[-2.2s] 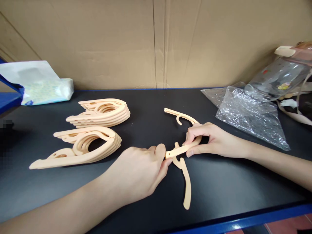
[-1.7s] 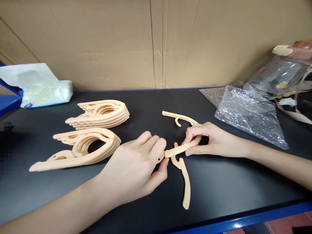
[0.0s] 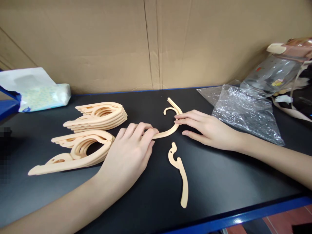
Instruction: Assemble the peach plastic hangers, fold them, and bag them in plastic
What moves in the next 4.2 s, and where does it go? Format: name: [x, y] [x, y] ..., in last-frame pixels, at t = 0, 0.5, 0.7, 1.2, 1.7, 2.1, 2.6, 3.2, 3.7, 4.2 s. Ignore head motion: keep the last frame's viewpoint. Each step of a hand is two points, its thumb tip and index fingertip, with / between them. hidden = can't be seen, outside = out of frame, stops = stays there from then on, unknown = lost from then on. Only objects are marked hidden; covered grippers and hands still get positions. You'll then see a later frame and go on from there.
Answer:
peach folding hanger: [175, 128] [170, 137] [167, 140] [164, 137] [157, 132] [152, 132] [139, 134] [135, 137] stops
small peach hanger hook piece: [183, 173] [183, 173] [183, 173] [183, 173] [183, 173] [187, 171] [193, 144] [190, 145] [187, 146] [185, 150]
left hand: [149, 140]/[156, 136] [146, 146]/[162, 133] [152, 143]/[155, 136] [155, 146]/[154, 132] [166, 151]/[161, 137] [166, 151]/[162, 134] [166, 155]/[173, 140] [165, 149]/[169, 150] [165, 149]/[168, 153] [166, 152]/[169, 155]
right hand: [184, 133]/[174, 125] [183, 139]/[172, 136] [184, 139]/[172, 137] [184, 143]/[169, 140] [184, 144]/[170, 138] [183, 177]/[185, 163] [185, 147]/[189, 148] [180, 153]/[173, 148] [181, 149]/[181, 143] [184, 154]/[186, 155]

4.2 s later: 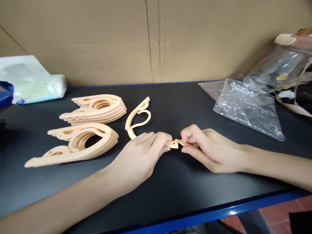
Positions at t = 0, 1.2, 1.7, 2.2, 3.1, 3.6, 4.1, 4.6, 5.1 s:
peach folding hanger: [136, 132] [140, 128] [148, 131] [179, 145] [180, 142] [175, 136] [173, 146] [170, 151] hidden
small peach hanger hook piece: [185, 144] [168, 133] [167, 137] hidden hidden hidden hidden hidden hidden
left hand: [166, 145]/[169, 148] [160, 148]/[175, 144] [143, 136]/[162, 121] [139, 139]/[160, 119] [157, 142]/[166, 139] [163, 143]/[166, 134] [172, 161]/[168, 117] [170, 166]/[173, 123] unknown
right hand: [184, 147]/[187, 148] [186, 129]/[180, 127] [183, 146]/[175, 141] [191, 119]/[182, 117] [181, 142]/[176, 131] [181, 158]/[173, 129] [184, 163]/[168, 129] [186, 133]/[181, 113] [187, 130]/[180, 117]

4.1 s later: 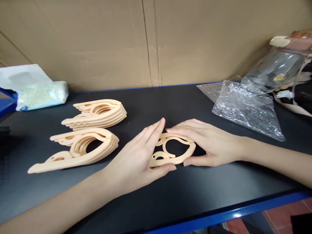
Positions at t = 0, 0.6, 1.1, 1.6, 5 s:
peach folding hanger: [173, 150] [170, 154] hidden hidden [73, 147]
clear plastic bag: [248, 110] [248, 110] [248, 110] [248, 110] [223, 111]
left hand: [172, 164]/[167, 121] [171, 169]/[172, 126] unknown
right hand: [184, 166]/[167, 132] [185, 136]/[180, 116] [186, 133]/[180, 120] [185, 139]/[176, 131] [196, 121]/[191, 110]

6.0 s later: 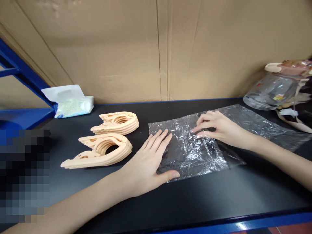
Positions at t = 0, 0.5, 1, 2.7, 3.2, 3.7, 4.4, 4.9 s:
peach folding hanger: [101, 149] [101, 149] [101, 149] [104, 143] [103, 151] [102, 155] [99, 155] [98, 158]
stack of folded peach hangers: [102, 154] [102, 154] [102, 154] [102, 154] [101, 157] [100, 160] [97, 161] [97, 163]
clear plastic bag: [193, 146] [196, 158] [194, 154] [199, 185] stops
right hand: [195, 137]/[190, 134] [190, 175]/[172, 146] [190, 156]/[177, 137] [123, 162]/[115, 151] [121, 160]/[120, 154] [124, 163]/[107, 146] [117, 165]/[113, 154] [106, 177]/[95, 154]

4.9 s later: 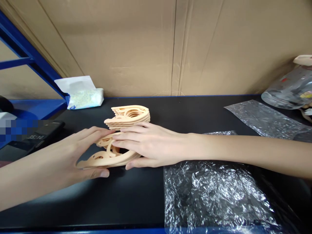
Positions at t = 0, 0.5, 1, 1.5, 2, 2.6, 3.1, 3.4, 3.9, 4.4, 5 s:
peach folding hanger: [113, 150] [113, 149] [116, 146] [117, 146] [166, 119] [197, 101] [195, 102] [195, 102] [192, 100] [196, 95] [236, 141]
stack of folded peach hangers: [114, 154] [114, 153] [117, 152] [118, 152] [167, 125] [196, 107] [194, 107] stops
clear plastic bag: [218, 187] [218, 187] [218, 187] [218, 187] [218, 187] [218, 187] [218, 187] [218, 187] [210, 173] [197, 162] [197, 163]
right hand: [124, 168]/[112, 145] [130, 162]/[113, 147] [135, 158]/[125, 142] [137, 158]/[124, 140] [184, 136]/[168, 112] [205, 116]/[198, 100] [202, 116]/[195, 100] [202, 118]/[194, 95] [191, 113]/[184, 93] [195, 106]/[190, 86] [236, 156]/[224, 136]

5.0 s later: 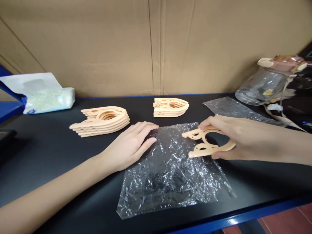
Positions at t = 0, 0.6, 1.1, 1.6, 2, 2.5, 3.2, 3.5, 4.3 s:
peach folding hanger: [209, 141] [189, 138] [174, 138] [161, 141] stops
peach folding hanger: [171, 103] [171, 103] [171, 103] [171, 103] [171, 103] [171, 103] [169, 104] [179, 100] [228, 139]
left hand: [155, 139]/[158, 131] [155, 156]/[155, 126] [161, 161]/[162, 130] [160, 160]/[162, 130] [159, 159]/[161, 128] [153, 164]/[158, 128] [161, 168]/[164, 132] [156, 168]/[159, 129] unknown
right hand: [211, 155]/[201, 135] [202, 151]/[196, 129] [190, 142]/[191, 124] [190, 147]/[184, 132] [191, 150]/[180, 136] [199, 115]/[196, 106] [168, 117]/[163, 96] [177, 113]/[172, 88] [224, 148]/[214, 123]

